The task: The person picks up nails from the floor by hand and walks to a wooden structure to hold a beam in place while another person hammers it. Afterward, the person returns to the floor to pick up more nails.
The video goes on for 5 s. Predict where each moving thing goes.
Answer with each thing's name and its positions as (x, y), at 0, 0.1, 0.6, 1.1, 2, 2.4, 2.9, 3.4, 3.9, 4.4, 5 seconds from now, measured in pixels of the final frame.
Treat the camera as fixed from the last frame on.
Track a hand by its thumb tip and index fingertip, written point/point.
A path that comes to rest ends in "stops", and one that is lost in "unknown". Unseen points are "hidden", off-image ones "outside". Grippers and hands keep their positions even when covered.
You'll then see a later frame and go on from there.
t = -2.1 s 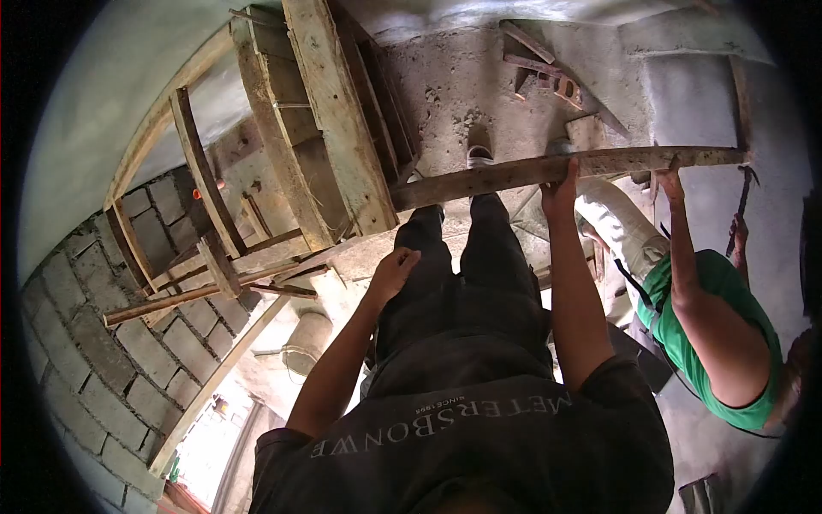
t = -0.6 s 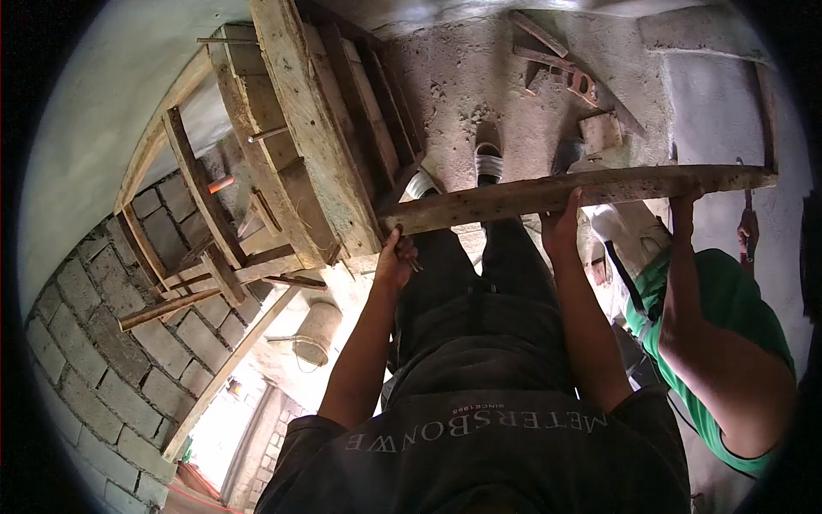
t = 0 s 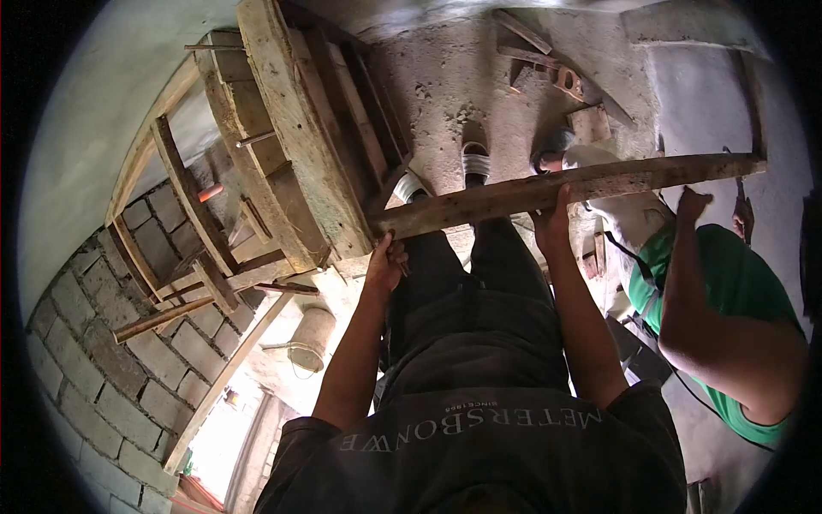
long wooden beam: (541, 191) (541, 194) (537, 193) (534, 187) (607, 169) (608, 165) (613, 163) (565, 171) (559, 173) stops
right hand: (570, 185)/(549, 174) (570, 189)/(551, 179) (567, 187)/(549, 178) (564, 180)/(546, 172) (563, 181)/(557, 175) (567, 178)/(558, 173) (575, 177)/(563, 169) (649, 157)/(627, 140) (655, 152)/(630, 137) (660, 159)/(632, 139) (659, 156)/(636, 138)

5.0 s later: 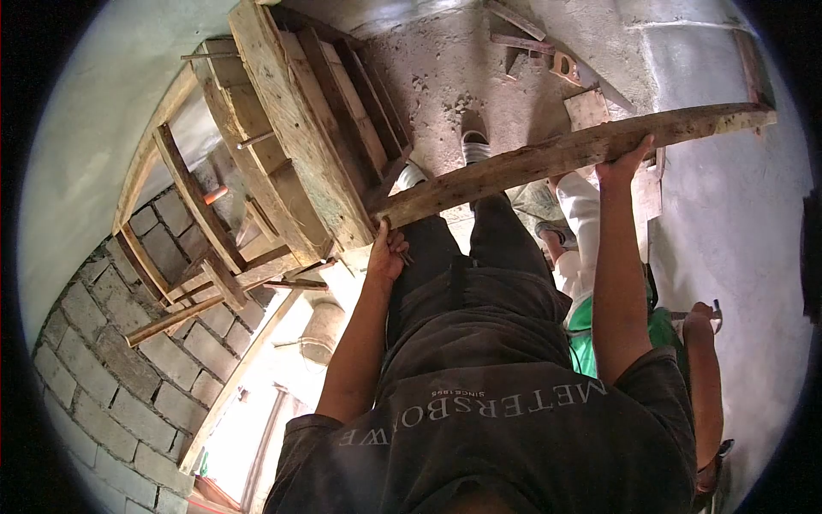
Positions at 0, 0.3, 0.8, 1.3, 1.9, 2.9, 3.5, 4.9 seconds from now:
long wooden beam: (552, 158) (552, 158) (612, 141) (616, 139) (617, 147) (586, 162) (545, 167) (546, 163)
right hand: (652, 136)/(629, 119) (651, 135)/(626, 120) (658, 136)/(635, 121) (654, 137)/(631, 120) (649, 138)/(629, 121) (629, 153)/(623, 160) (554, 180)/(542, 171) (398, 219)/(380, 181)

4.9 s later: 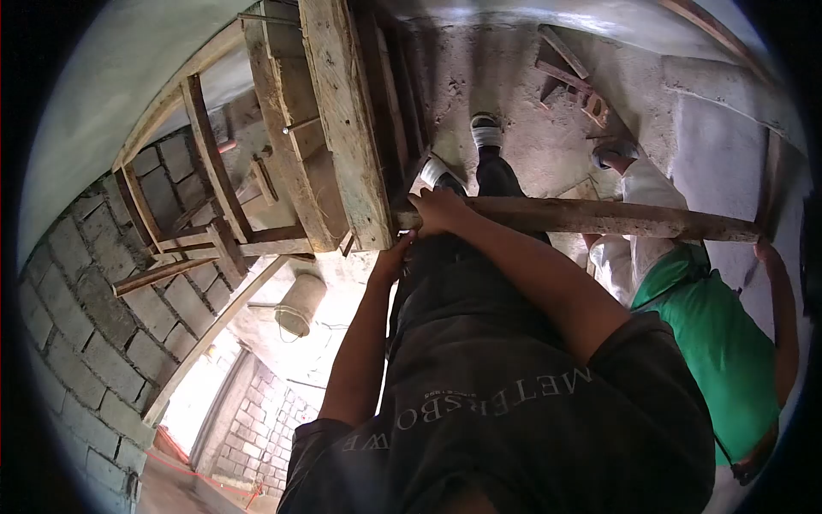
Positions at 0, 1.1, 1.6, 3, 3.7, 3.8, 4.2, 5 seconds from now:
long wooden beam: (565, 216) (597, 218) (617, 218) (573, 215) (572, 216) (571, 216) (571, 216) (616, 217)
right hand: (422, 232)/(411, 191) (426, 234)/(418, 210) (426, 235)/(418, 203) (421, 235)/(413, 196) (425, 236)/(414, 197) (425, 236)/(414, 197) (425, 236)/(415, 196) (429, 240)/(418, 203)

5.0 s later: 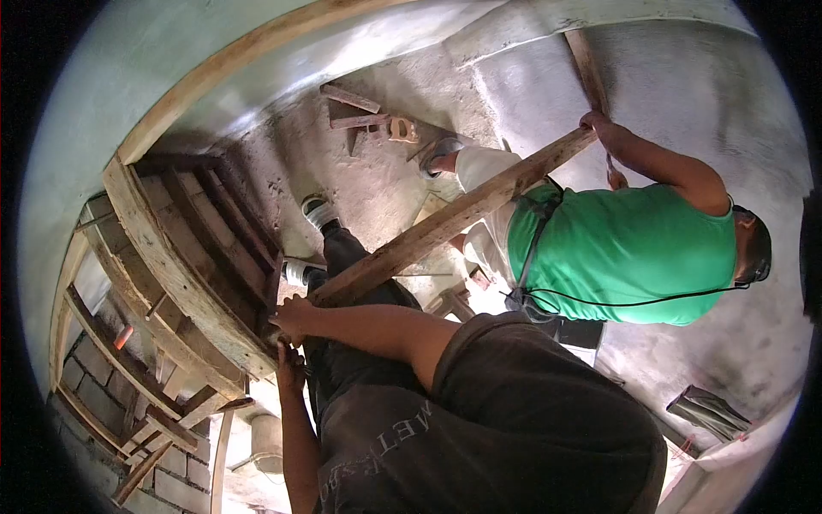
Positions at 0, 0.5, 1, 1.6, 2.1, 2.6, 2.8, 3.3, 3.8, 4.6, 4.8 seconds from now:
long wooden beam: (447, 221) (448, 222) (447, 223) (447, 222) (448, 220) (423, 236) (396, 254) stops
left hand: (278, 339)/(288, 335) (279, 338)/(287, 337) (279, 339)/(288, 340) (280, 339)/(287, 337) (280, 339)/(290, 335) (280, 344)/(292, 352) (282, 343)/(287, 347) (286, 350)/(283, 353) (287, 350)/(282, 360) stops

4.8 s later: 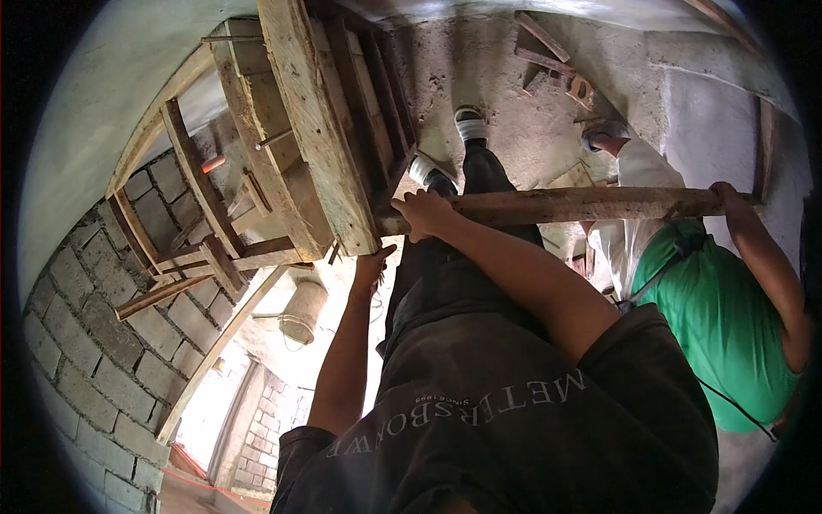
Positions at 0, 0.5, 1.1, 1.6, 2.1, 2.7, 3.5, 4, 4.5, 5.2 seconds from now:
long wooden beam: (556, 206) (557, 206) (557, 205) (556, 208) (555, 208) (554, 208) (553, 212) (542, 220) (576, 233) (559, 245)
left hand: (395, 245)/(382, 247) (395, 244)/(383, 245) (394, 246)/(380, 246) (391, 246)/(379, 235) (393, 247)/(380, 248) (391, 247)/(380, 245) (386, 243)/(377, 249) (380, 265)/(363, 246) (380, 307)/(369, 299) (366, 331)/(359, 324)
right hand: (418, 235)/(396, 200) (418, 232)/(397, 201) (418, 237)/(394, 200) (420, 235)/(397, 204) (420, 240)/(396, 205) (421, 240)/(396, 205) (421, 245)/(396, 210) (417, 247)/(395, 211) stops

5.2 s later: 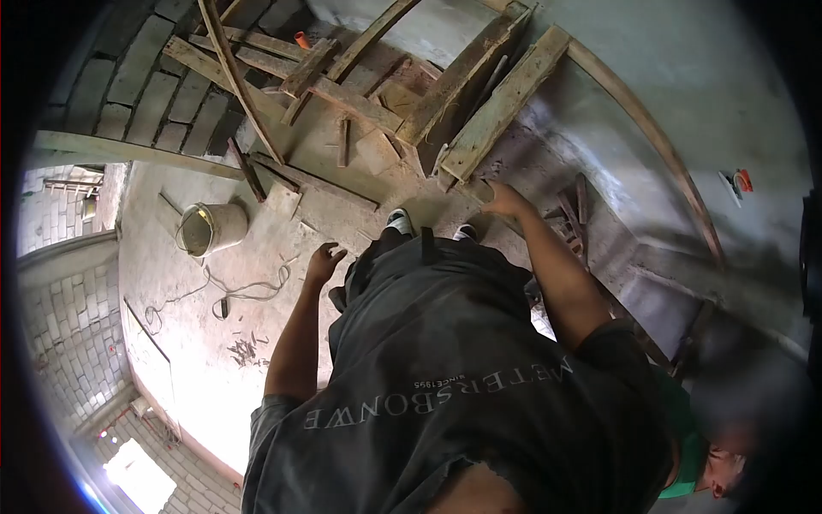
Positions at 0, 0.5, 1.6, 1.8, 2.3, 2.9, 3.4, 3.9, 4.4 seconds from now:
long wooden beam: (584, 270) (573, 268) (564, 263) (547, 254) (543, 248) (476, 248) (476, 248) hidden hidden
bunch of nails: hidden hidden (299, 256) (285, 262) (281, 325) (192, 311) (190, 346) (145, 331) (165, 351)
left hand: (347, 248)/(335, 241) (340, 245)/(330, 238) (316, 226)/(321, 231) (294, 224)/(300, 231) (275, 285)/(286, 292) (182, 285)/(191, 287) (185, 325)/(189, 324) (140, 316)/(144, 316) (160, 352)/(162, 350)
right hand: (484, 207)/(487, 176) (483, 210)/(489, 181) (478, 212)/(486, 190) (473, 216)/(481, 191) (480, 215)/(498, 189) (336, 297)/(346, 292) (251, 257)/(258, 257) (212, 234)/(216, 233) (168, 226)/(172, 224)

